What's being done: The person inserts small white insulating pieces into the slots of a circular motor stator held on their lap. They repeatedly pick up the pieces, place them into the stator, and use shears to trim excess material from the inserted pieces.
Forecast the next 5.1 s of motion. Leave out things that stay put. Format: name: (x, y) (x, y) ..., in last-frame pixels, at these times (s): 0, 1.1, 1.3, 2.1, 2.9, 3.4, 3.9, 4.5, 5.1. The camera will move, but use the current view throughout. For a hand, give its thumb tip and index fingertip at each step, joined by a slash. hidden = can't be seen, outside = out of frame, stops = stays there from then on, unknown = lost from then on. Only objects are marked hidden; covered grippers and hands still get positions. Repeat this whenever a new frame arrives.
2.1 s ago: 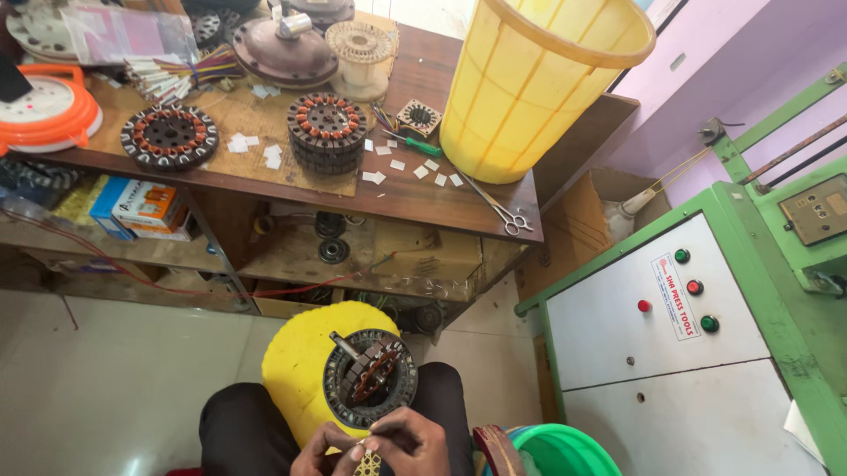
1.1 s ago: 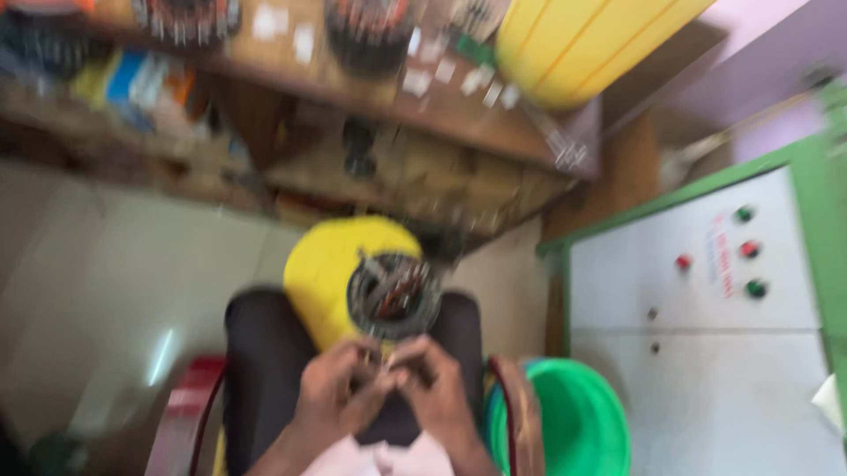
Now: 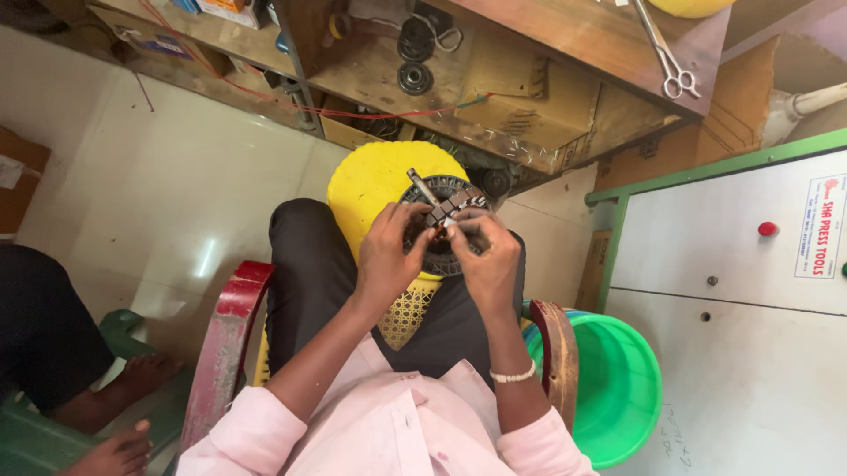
steel scissors: (664, 53) (664, 53) (664, 53) (664, 53) (664, 53) (664, 53) (658, 61) (451, 272) (434, 283)
small white insulating piece: (447, 225) (459, 202) hidden hidden hidden hidden hidden hidden hidden
small white insulating piece: outside outside outside outside (567, 137) (496, 229) (427, 252) (440, 243) (419, 241)
left hand: (431, 231)/(424, 207) (461, 214)/(446, 191) (454, 207)/(440, 202) (447, 211)/(429, 203) (479, 249)/(474, 235) (499, 237)/(497, 228) (434, 265)/(432, 242) (442, 248)/(437, 225) (420, 245)/(428, 235)
right hand: (452, 227)/(457, 226) (497, 226)/(495, 223) (524, 227)/(518, 225) (616, 6)/outside (572, 147)/(575, 141) (576, 232)/(544, 215) (663, 105)/(689, 86) (451, 361)/(424, 330) (440, 374)/(401, 326)

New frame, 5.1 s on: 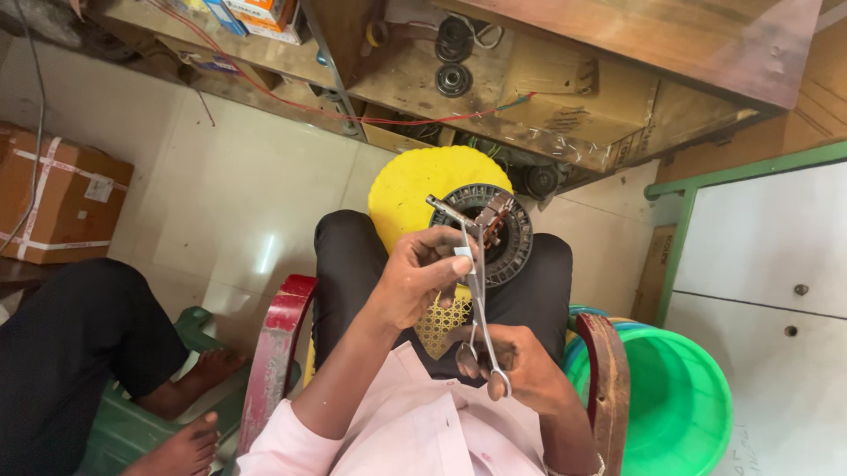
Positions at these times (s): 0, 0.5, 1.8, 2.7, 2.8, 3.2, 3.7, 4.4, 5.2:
steel scissors: (478, 301) (463, 303) (468, 300) (545, 291) (556, 302) (549, 290) (498, 280) (468, 302) (452, 290)
small white insulating piece: (463, 258) (444, 259) (443, 259) (492, 315) (486, 313) (475, 305) (467, 289) (457, 274) (442, 259)
left hand: (463, 263)/(472, 251) (443, 264)/(449, 249) (432, 255)/(437, 250) (484, 326)/(493, 306) (488, 320)/(485, 297) (481, 317)/(485, 307) (463, 291)/(471, 279) (452, 268)/(466, 264) (436, 254)/(448, 247)
right hand: (485, 398)/(448, 342) (467, 399)/(447, 346) (465, 373)/(462, 361) (497, 325)/(506, 307) (492, 327)/(508, 307) (484, 317)/(498, 300) (461, 330)/(465, 300) (479, 393)/(429, 341) (449, 370)/(427, 333)

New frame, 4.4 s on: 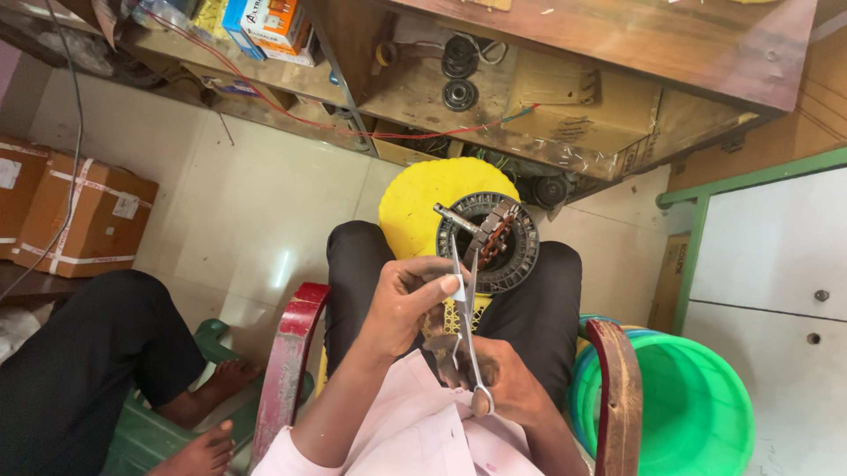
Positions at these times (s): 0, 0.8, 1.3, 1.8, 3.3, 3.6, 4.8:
steel scissors: (467, 315) (453, 303) (453, 305) (447, 306) (546, 275) (732, 132) (734, 18)
small white insulating piece: (458, 287) (443, 272) (444, 274) (436, 272) (419, 274) (411, 275) hidden
left hand: (453, 281)/(466, 277) (437, 267)/(449, 260) (438, 271)/(448, 267) (428, 267)/(440, 263) (409, 270)/(414, 263) (406, 269)/(413, 265) unknown
right hand: (481, 405)/(433, 354) (452, 382)/(431, 346) (474, 386)/(432, 340) (447, 380)/(432, 350) (525, 334)/(523, 313) (713, 191)/(752, 143) (570, 243)/(574, 226)

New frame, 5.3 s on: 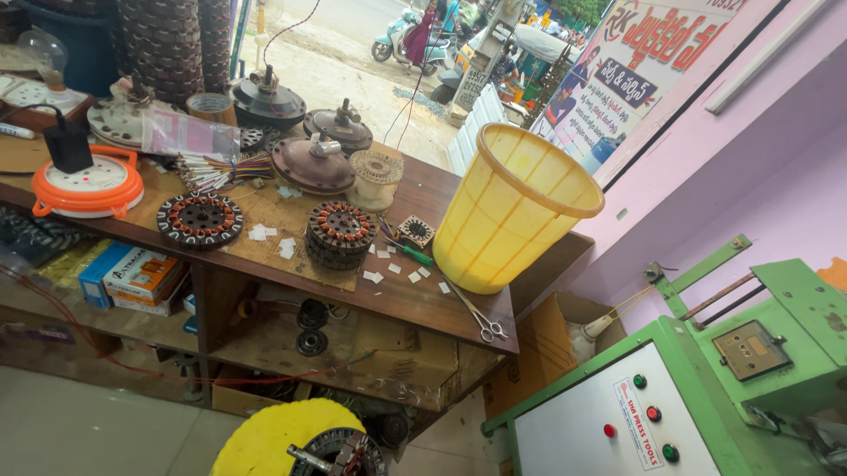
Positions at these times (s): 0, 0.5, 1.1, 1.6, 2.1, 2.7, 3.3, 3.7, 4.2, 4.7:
small white insulating piece: hidden hidden hidden hidden outside (351, 452) hidden hidden hidden hidden

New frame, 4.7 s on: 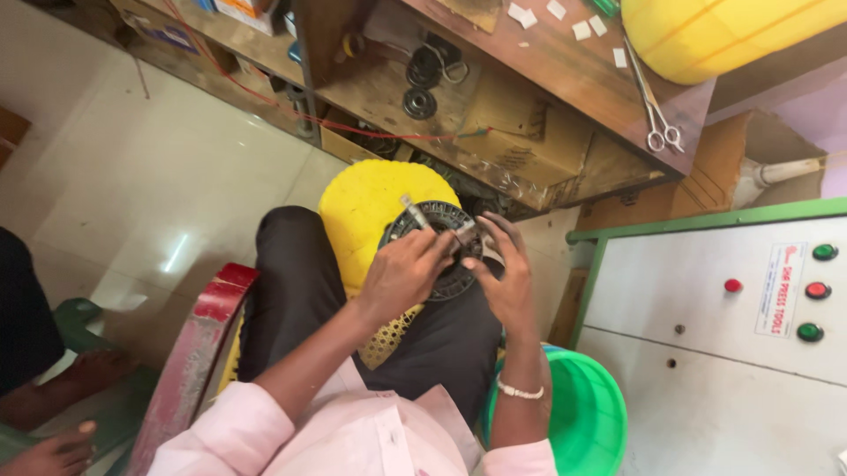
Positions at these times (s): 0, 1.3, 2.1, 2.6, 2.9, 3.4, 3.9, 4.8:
steel scissors: (651, 103) (651, 103) (651, 103) (651, 103) (651, 103) (651, 103) (668, 126) (451, 308)
small white insulating piece: (528, 19) (528, 19) (528, 19) (565, 109) (532, 208) (423, 266) (403, 300) (455, 270)
left hand: (448, 266)/(455, 235) (445, 262)/(444, 240) (453, 237)/(446, 218) (386, 239)/(387, 232) (442, 258)/(447, 232) (418, 259)/(419, 256) (397, 296)/(401, 275) (452, 267)/(460, 258)
right hand: (469, 264)/(481, 232) (452, 260)/(462, 230) (509, 54)/(549, 2) (565, 124)/(569, 108) (535, 219)/(544, 217) (610, 222)/(615, 203) (656, 166)/(687, 147) (469, 390)/(407, 350)

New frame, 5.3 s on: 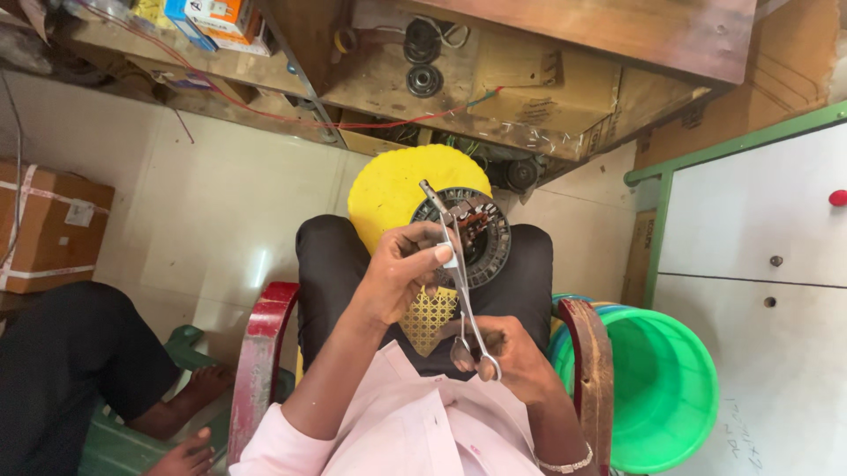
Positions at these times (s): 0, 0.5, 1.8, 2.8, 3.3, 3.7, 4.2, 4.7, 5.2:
steel scissors: (462, 288) (452, 299) (531, 261) (526, 293) (442, 314) (438, 300) (432, 300) (428, 300) (421, 307)
small white insulating piece: (447, 255) (435, 263) (427, 270) (475, 315) (423, 278) (411, 262) (403, 260) (396, 263) (392, 268)
left hand: (444, 251)/(453, 242) (432, 258)/(441, 250) (426, 272)/(440, 263) (457, 323)/(468, 312) (424, 279)/(436, 257) (410, 261)/(422, 253) (400, 260)/(411, 250) (395, 263)/(403, 252) (383, 261)/(394, 255)
right hand: (480, 371)/(443, 337) (461, 378)/(433, 336) (505, 327)/(479, 289) (470, 315)/(482, 300) (476, 395)/(428, 362) (463, 385)/(432, 353) (437, 375)/(431, 353) (439, 372)/(431, 356) (451, 387)/(434, 366)

